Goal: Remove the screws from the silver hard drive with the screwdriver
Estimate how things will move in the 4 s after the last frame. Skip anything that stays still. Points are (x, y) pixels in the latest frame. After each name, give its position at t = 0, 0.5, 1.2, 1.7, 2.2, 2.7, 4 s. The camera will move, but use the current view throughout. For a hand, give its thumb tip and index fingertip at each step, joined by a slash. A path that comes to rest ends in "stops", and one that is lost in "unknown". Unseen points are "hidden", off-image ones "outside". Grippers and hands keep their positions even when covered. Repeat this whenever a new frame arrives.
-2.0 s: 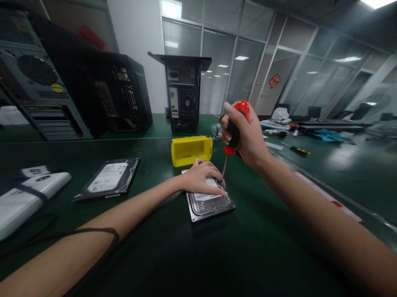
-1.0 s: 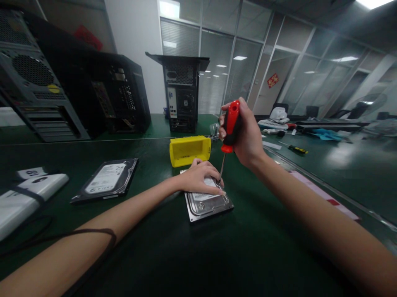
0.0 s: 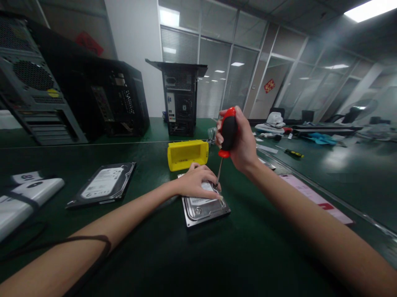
right hand: (239, 107)/(222, 115) (222, 115)/(227, 119) (224, 116)/(227, 116) (225, 115)/(219, 110) (219, 121)/(221, 108) (227, 113)/(219, 108) (219, 120)/(226, 116)

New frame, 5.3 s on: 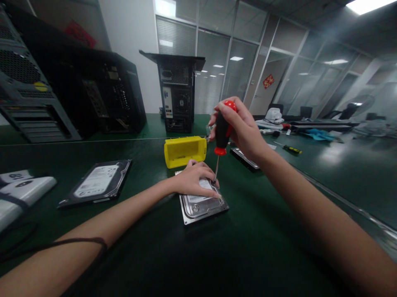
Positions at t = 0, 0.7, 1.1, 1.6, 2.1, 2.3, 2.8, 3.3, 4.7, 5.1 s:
right hand: (220, 107)/(222, 111) (219, 109)/(227, 114) (215, 109)/(226, 113) (217, 108)/(227, 113) (221, 107)/(228, 113) (222, 106)/(228, 113) (222, 105)/(227, 113) (222, 105)/(225, 112) (216, 117)/(221, 106) (217, 116)/(220, 107)

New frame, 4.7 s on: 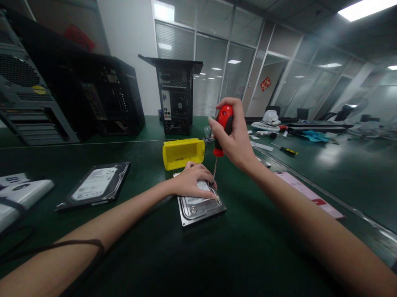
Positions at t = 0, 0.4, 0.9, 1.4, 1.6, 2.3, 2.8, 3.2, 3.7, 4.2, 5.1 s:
right hand: (212, 120)/(216, 110) (213, 120)/(216, 111) (218, 119)/(221, 114) (230, 109)/(219, 109) (227, 110)/(221, 108) (233, 105)/(227, 113) (232, 107)/(229, 110) (228, 108)/(228, 108) (236, 104)/(225, 112) (234, 105)/(227, 112) (229, 104)/(219, 113)

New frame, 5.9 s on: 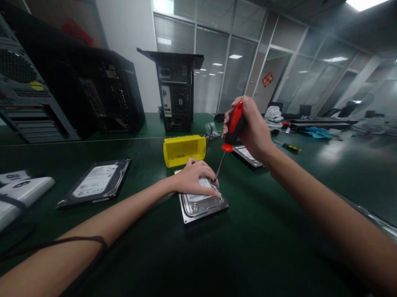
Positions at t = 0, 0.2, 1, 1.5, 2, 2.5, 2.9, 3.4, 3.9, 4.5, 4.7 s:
red and black screwdriver: (230, 143) (235, 145) (224, 146) (214, 142) (212, 143) (225, 142) stops
right hand: (245, 98)/(235, 107) (256, 101)/(246, 110) (227, 102)/(224, 109) (195, 111)/(205, 116) (198, 107)/(204, 117) (216, 111)/(223, 115) (224, 103)/(223, 117) (219, 105)/(222, 118) (219, 115)/(217, 113) (214, 116)/(225, 118) (214, 114)/(226, 116)

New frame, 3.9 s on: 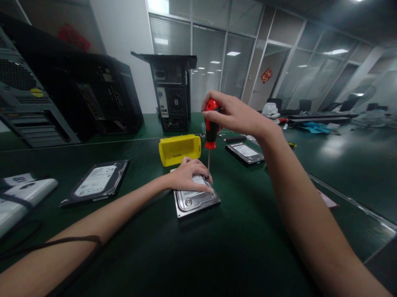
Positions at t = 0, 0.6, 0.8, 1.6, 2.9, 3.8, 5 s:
red and black screwdriver: (210, 141) (212, 141) (213, 140) (229, 141) (235, 140) (229, 141) (232, 139)
yellow plastic tray: (180, 149) (180, 149) (180, 149) (180, 149) (180, 149) (173, 132) (176, 148)
left hand: (211, 192)/(212, 184) (211, 192)/(213, 184) (212, 191)/(213, 184) (165, 153)/(170, 153) (170, 169)/(171, 163) (157, 139)/(158, 135) (159, 161)/(163, 151)
right hand: (204, 115)/(203, 114) (198, 116)/(210, 117) (199, 115)/(212, 115) (217, 111)/(223, 117) (231, 116)/(237, 122) (228, 117)/(233, 121) (224, 118)/(227, 117)

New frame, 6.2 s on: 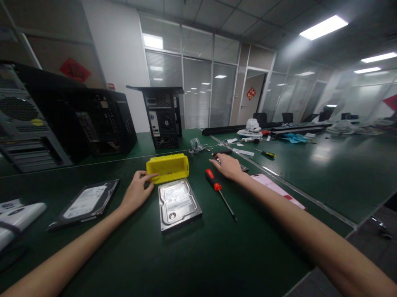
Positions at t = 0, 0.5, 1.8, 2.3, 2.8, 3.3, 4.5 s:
red and black screwdriver: (218, 188) (218, 188) (218, 188) (218, 188) (220, 190) (216, 189) (219, 172)
left hand: (153, 182)/(157, 175) (152, 183)/(156, 174) (152, 182)/(156, 174) (152, 183)/(156, 177) (152, 181)/(158, 182) stops
right hand: (213, 166)/(217, 160) (229, 165)/(233, 161) unknown

